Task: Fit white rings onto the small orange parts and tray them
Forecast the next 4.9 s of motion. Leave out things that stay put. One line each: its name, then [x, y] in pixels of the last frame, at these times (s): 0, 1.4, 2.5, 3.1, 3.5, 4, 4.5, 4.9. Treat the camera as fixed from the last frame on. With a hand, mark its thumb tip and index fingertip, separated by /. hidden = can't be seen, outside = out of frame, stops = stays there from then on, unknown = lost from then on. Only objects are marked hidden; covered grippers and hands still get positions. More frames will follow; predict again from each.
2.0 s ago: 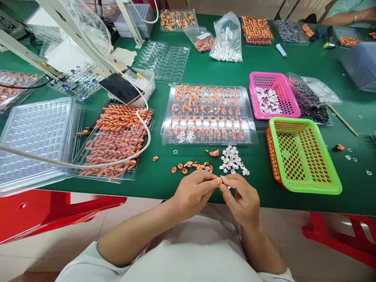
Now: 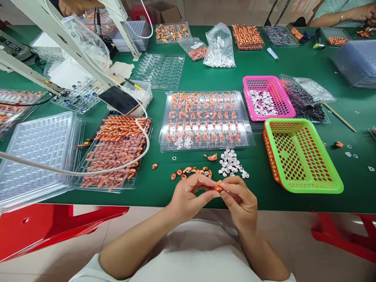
small orange plastic part: [217, 187] [218, 180] [218, 180] [216, 177] [215, 179] [216, 180] [214, 180] [215, 183]
left hand: [218, 194]/[215, 187] [220, 185]/[215, 182] [219, 184]/[217, 181] [217, 181]/[215, 180] [215, 180]/[214, 181] [214, 180]/[213, 182] stops
right hand: [222, 193]/[221, 188] [224, 189]/[222, 184] [223, 187]/[221, 182] [221, 186]/[219, 183] [219, 188]/[218, 184] [219, 188]/[216, 183] [218, 189]/[214, 184] [217, 190]/[214, 187]

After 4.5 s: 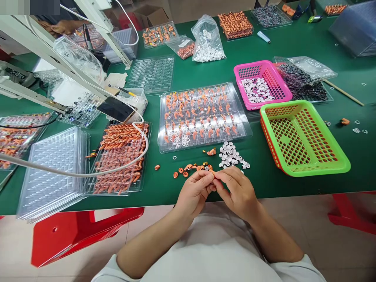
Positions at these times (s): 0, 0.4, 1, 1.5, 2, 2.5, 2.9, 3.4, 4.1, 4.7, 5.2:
small orange plastic part: [213, 173] [213, 176] [213, 173] [226, 171] [225, 170] [220, 179] stops
left hand: [212, 175]/[211, 176] [212, 175]/[210, 177] [212, 175]/[212, 177] [211, 175]/[215, 171] [217, 174]/[217, 169] [217, 181]/[222, 176] [217, 180]/[216, 179] [217, 180]/[216, 179] [217, 180]/[216, 180] [215, 177]/[212, 180] [216, 183]/[215, 179]
right hand: [217, 182]/[212, 177] [217, 182]/[212, 180] [216, 183]/[210, 174] [231, 170]/[224, 171] [231, 167]/[223, 170] [222, 184]/[217, 178] [221, 185]/[214, 176] [222, 185]/[214, 174] [222, 185]/[216, 177] [217, 185]/[211, 173] [220, 187]/[214, 175]

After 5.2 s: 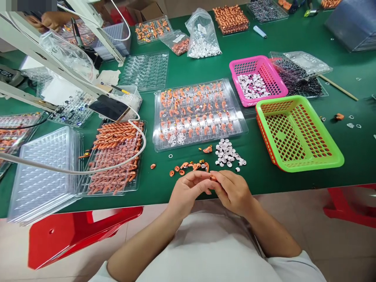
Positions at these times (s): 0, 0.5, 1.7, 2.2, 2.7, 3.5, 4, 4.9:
small orange plastic part: [213, 178] [214, 185] [208, 187] [211, 184] [213, 184] stops
left hand: [212, 181]/[210, 177] [220, 192]/[218, 176] [214, 191]/[211, 180] [216, 191]/[214, 176] [215, 196]/[214, 173] [212, 185]/[212, 185] [212, 185]/[212, 187] [218, 195]/[216, 174]
right hand: [215, 184]/[209, 173] [218, 191]/[211, 179] [212, 194]/[204, 182] [214, 190]/[207, 177] [216, 189]/[209, 178] [216, 191]/[208, 181] [216, 191]/[208, 183] [217, 191]/[210, 180]

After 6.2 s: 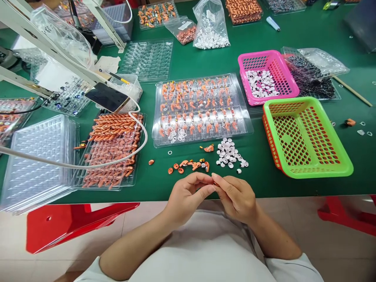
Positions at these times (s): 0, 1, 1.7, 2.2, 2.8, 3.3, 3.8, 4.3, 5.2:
small orange plastic part: [214, 184] [215, 183] [214, 183] [214, 182] [213, 183] [213, 180] [218, 176] [216, 174] [219, 172]
left hand: [215, 186]/[214, 182] [215, 181]/[210, 186] [214, 178]/[211, 181] [211, 179]/[210, 183] [211, 179]/[209, 182] [211, 182]/[213, 180] [217, 185]/[215, 169] [217, 178]/[221, 173] [219, 174]/[219, 179]
right hand: [217, 189]/[215, 176] [218, 189]/[210, 176] [217, 187]/[209, 175] [215, 187]/[210, 175] [215, 187]/[208, 176] [215, 185]/[209, 173] [225, 173]/[214, 174] [221, 172]/[219, 184] [224, 172]/[222, 185]

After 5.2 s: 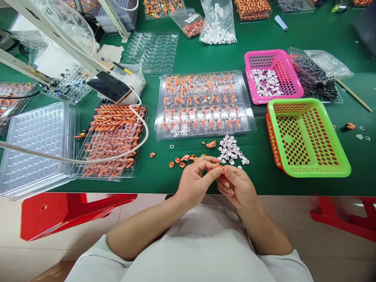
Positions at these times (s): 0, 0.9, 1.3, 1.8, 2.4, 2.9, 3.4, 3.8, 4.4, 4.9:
small orange plastic part: [221, 167] [225, 163] [226, 175] [224, 179] [219, 173] [219, 176] [216, 173] [219, 175] [219, 177] [221, 186]
left hand: [221, 169]/[221, 174] [225, 165]/[225, 168] [222, 175]/[228, 175] [219, 179]/[228, 179] [213, 178]/[216, 170] [219, 179]/[219, 177] [220, 176]/[213, 177] [220, 173]/[212, 179] [219, 176]/[216, 177] [226, 194]/[223, 175]
right hand: [226, 167]/[224, 180] [228, 164]/[228, 178] [230, 176]/[221, 174] [230, 179]/[222, 180] [222, 180]/[220, 174] [220, 180]/[218, 174] [219, 179]/[217, 179] [218, 178]/[217, 176] [220, 183]/[216, 173] [221, 191]/[218, 181]

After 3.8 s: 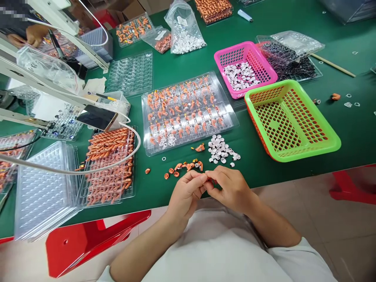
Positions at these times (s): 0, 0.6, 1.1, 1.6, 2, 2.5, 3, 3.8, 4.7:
small orange plastic part: [207, 177] [208, 179] [210, 188] [209, 191] [206, 191] [200, 190] [205, 182] [206, 185] [205, 185]
left hand: [207, 175]/[202, 182] [206, 178]/[206, 179] [215, 195]/[212, 176] [215, 198]/[213, 181] [212, 197]/[211, 183] [205, 195]/[204, 182] [202, 187]/[205, 169] [205, 180]/[204, 180] [205, 181]/[200, 183]
right hand: [208, 180]/[206, 178] [211, 184]/[204, 175] [212, 193]/[205, 183] [212, 196]/[203, 187] [210, 197]/[201, 187] [204, 195]/[193, 185] [209, 186]/[200, 175] [209, 187]/[201, 177] [209, 190]/[199, 179]

